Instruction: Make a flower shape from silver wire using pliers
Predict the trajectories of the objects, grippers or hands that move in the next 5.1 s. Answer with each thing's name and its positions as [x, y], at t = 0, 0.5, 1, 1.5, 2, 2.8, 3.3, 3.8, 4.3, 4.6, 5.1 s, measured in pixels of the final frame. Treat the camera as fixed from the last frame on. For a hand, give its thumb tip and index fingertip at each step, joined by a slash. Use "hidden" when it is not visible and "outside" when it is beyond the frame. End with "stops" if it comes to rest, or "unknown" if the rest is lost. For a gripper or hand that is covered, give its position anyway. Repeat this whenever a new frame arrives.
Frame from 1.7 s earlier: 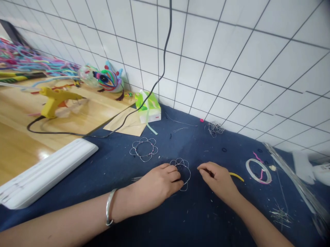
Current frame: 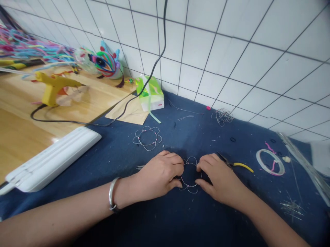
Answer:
silver wire flower: [190, 174] [191, 175] [193, 176] [192, 175] [192, 173] [194, 171] [195, 171] [195, 172] [196, 169] [196, 165] [195, 167]
left hand: [184, 185]/[181, 178] [182, 167]/[184, 167] [184, 179]/[185, 175] [183, 174]/[186, 170] [179, 170]/[187, 174] [187, 182]/[188, 172] [186, 187]/[188, 183] [186, 186]/[187, 182] [190, 180]/[192, 182] [189, 179]/[193, 180] [187, 183]/[189, 187]
right hand: [199, 180]/[200, 174] [212, 169]/[207, 168] [210, 178]/[210, 180] [211, 176]/[209, 175] [209, 177]/[209, 180] [215, 183]/[207, 174] [208, 200]/[203, 194] [202, 198]/[201, 194] [200, 189]/[200, 189] [205, 184]/[201, 183] [208, 192]/[198, 186]

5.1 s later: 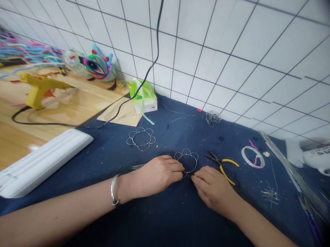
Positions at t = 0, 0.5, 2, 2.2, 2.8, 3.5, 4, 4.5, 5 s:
left hand: [180, 177]/[182, 181] [181, 177]/[180, 180] [182, 175]/[184, 172] [180, 174]/[185, 169] [175, 166]/[179, 161] [181, 175]/[182, 174] [182, 177]/[181, 176] [181, 176]/[183, 176] [176, 163]/[183, 164]
right hand: [199, 185]/[190, 180] [200, 182]/[194, 181] [198, 177]/[203, 172] [198, 178]/[203, 171] [206, 174]/[207, 167] [194, 157]/[186, 154] [199, 159]/[192, 152] [201, 159]/[196, 153] [191, 176]/[186, 168]

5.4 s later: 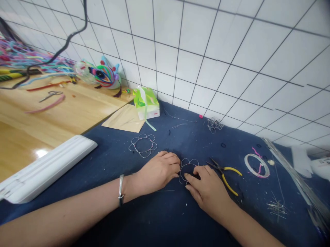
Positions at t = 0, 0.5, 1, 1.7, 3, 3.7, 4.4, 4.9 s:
silver wire flower: [189, 172] [190, 172] [191, 173] [193, 174] [193, 174] [194, 174] [198, 175] [193, 174]
left hand: [179, 174]/[180, 173] [178, 176]/[180, 175] [179, 175]/[181, 173] [180, 191]/[190, 185] [176, 185]/[185, 184] [183, 171]/[195, 165] [189, 173]/[205, 175] [181, 172]/[183, 173]
right hand: [191, 185]/[186, 176] [190, 185]/[186, 175] [208, 171]/[203, 167] [202, 195]/[197, 192] [204, 198]/[196, 194] [204, 204]/[196, 194] [205, 205]/[194, 192] [211, 180]/[206, 178]

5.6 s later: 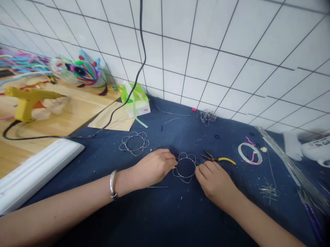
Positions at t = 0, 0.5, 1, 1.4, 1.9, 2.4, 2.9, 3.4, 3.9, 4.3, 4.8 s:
bundle of short wire pieces: [128, 172] [128, 172] [128, 172] [128, 172] [128, 172] [128, 172] [138, 178] [152, 202] [153, 178] [137, 163] hidden
straight silver wire piece: [157, 187] [157, 187] [157, 187] [157, 187] [157, 187] [157, 187] [157, 187] [156, 196] hidden hidden hidden
left hand: [176, 166]/[178, 168] [174, 174]/[177, 175] [178, 178]/[178, 179] [180, 177]/[181, 179] [178, 183]/[180, 182] [137, 171]/[135, 163] [136, 172]/[136, 174] [148, 193]/[148, 191] [143, 179]/[148, 180] [140, 172]/[142, 176] unknown
right hand: [202, 176]/[195, 171] [198, 182]/[192, 179] [201, 176]/[200, 173] [201, 178]/[201, 181] [200, 179]/[198, 177] [195, 181]/[195, 182] [195, 182]/[196, 182] [196, 183]/[197, 184] stops

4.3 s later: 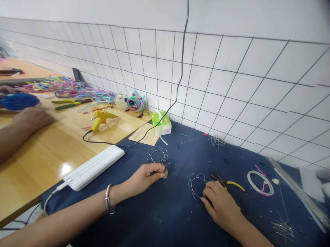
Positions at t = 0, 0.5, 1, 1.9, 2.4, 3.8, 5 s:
bundle of short wire pieces: [167, 167] hidden hidden [191, 139] [186, 139] [178, 137] [178, 137]

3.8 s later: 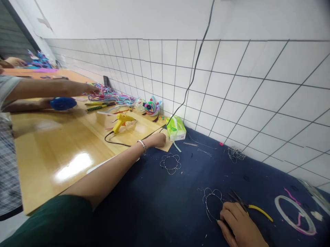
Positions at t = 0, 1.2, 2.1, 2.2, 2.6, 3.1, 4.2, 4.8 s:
small white strip: hidden hidden [188, 139] [184, 146] [174, 150] [174, 149] [176, 155] [175, 166]
left hand: [164, 143]/[165, 144] [168, 144]/[168, 145] [189, 143]/[189, 146] [186, 147]/[185, 151] [176, 153]/[177, 156] [176, 152]/[176, 155] [177, 158]/[176, 161] [176, 158]/[177, 163]
right hand: [224, 219]/[221, 220] [223, 219]/[222, 221] [221, 183]/[217, 181] [209, 162]/[207, 161] [191, 144]/[192, 145] [190, 142]/[190, 144] [179, 159]/[179, 162] [180, 156]/[180, 158]

